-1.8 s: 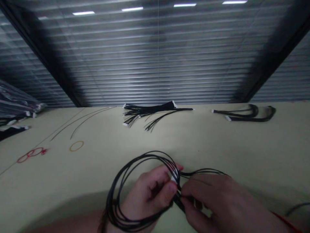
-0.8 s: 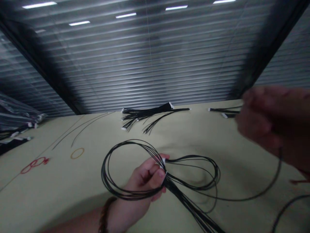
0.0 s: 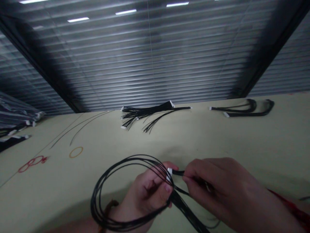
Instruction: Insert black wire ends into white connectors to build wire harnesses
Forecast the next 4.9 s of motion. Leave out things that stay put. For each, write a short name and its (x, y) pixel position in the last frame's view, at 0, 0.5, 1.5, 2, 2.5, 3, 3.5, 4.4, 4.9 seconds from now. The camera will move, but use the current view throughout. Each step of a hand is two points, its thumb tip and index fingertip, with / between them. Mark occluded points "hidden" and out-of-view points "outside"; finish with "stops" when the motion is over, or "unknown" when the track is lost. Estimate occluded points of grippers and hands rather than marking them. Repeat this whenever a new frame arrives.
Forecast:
black wire harness with white connectors: (172, 185) (173, 185) (169, 179) (171, 180) (168, 173) (166, 173) (169, 178) (172, 183) (173, 183)
left hand: (176, 187)/(178, 171) (176, 186)/(180, 172) (171, 180)/(172, 163) (174, 181)/(175, 166) (169, 171)/(170, 159) (168, 171)/(168, 160) (170, 177)/(172, 163) (175, 183)/(176, 167) (176, 180)/(178, 171)
right hand: (189, 176)/(193, 185) (189, 178)/(191, 187) (186, 190)/(201, 210) (192, 185)/(186, 191) (274, 96)/(248, 121) (218, 156)/(224, 164) (196, 182)/(193, 190) (188, 180)/(186, 184) (184, 181)/(182, 186)

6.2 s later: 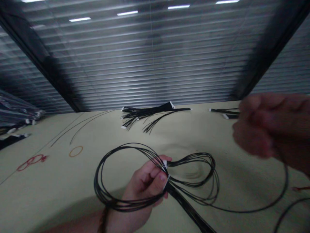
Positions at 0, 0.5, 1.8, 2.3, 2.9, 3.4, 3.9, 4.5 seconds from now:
left hand: (167, 174)/(171, 162) (168, 178)/(171, 164) (168, 176)/(171, 162) (167, 170)/(169, 159) (166, 171)/(167, 160) (169, 181)/(171, 165) (170, 176)/(174, 166) (170, 178)/(173, 165)
right hand: (241, 114)/(223, 131) (191, 176)/(194, 185) (182, 184)/(187, 204) (234, 150)/(234, 173) (197, 176)/(201, 189) (190, 174)/(186, 186) (191, 174)/(187, 177) (186, 191)/(183, 198)

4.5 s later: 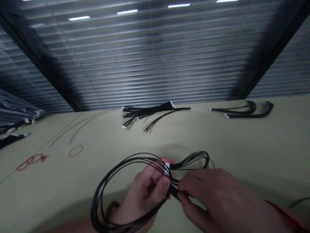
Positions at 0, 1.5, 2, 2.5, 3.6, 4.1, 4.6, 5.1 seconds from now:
black wire harness with white connectors: (170, 179) (168, 176) (169, 181) (171, 185) (166, 173) (167, 176) (171, 185) (173, 187)
left hand: (170, 179)/(173, 165) (168, 174)/(169, 162) (168, 183)/(172, 165) (173, 186)/(178, 175) (168, 171)/(167, 159) (166, 176)/(168, 160) (170, 188)/(173, 168) (174, 191)/(179, 172)

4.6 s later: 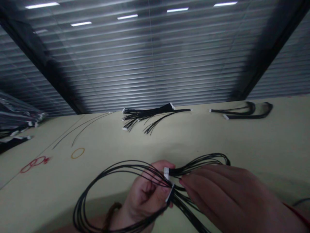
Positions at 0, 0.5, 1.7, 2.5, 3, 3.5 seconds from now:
black wire harness with white connectors: (170, 184) (173, 186) (172, 182) (172, 182) (170, 180) (167, 177)
left hand: (170, 187)/(173, 169) (174, 191)/(178, 173) (172, 184)/(175, 168) (173, 183)/(176, 170) (171, 178)/(172, 164) (166, 179)/(168, 163)
right hand: (197, 197)/(183, 193) (194, 193)/(188, 204) (193, 200)/(188, 206) (188, 192)/(183, 199) (225, 157)/(244, 186) (235, 138)/(231, 148)

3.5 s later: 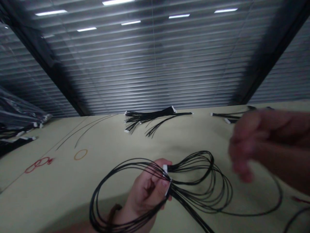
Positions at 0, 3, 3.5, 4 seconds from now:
black wire harness with white connectors: (170, 180) (168, 182) (169, 188) (174, 198)
left hand: (168, 182)/(170, 167) (167, 181)/(167, 165) (167, 194)/(169, 171) (176, 206)/(177, 181)

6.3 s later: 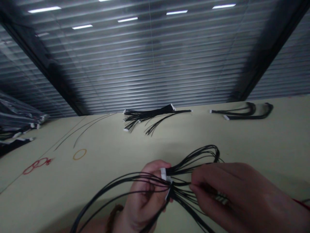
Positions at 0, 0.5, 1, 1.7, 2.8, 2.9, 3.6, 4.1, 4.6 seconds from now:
black wire harness with white connectors: (169, 183) (174, 191) (168, 177) (168, 179) (168, 182) (168, 185) (169, 189) (173, 196) (169, 180)
left hand: (167, 182)/(167, 165) (177, 194)/(179, 178) (165, 176)/(166, 161) (167, 178)/(167, 163) (166, 185)/(166, 166) (167, 191)/(167, 169) (170, 196)/(168, 174) (175, 203)/(173, 179) (168, 179)/(167, 165)
right hand: (189, 187)/(197, 193) (193, 186)/(191, 201) (199, 199)/(199, 214) (199, 190)/(203, 204) unknown

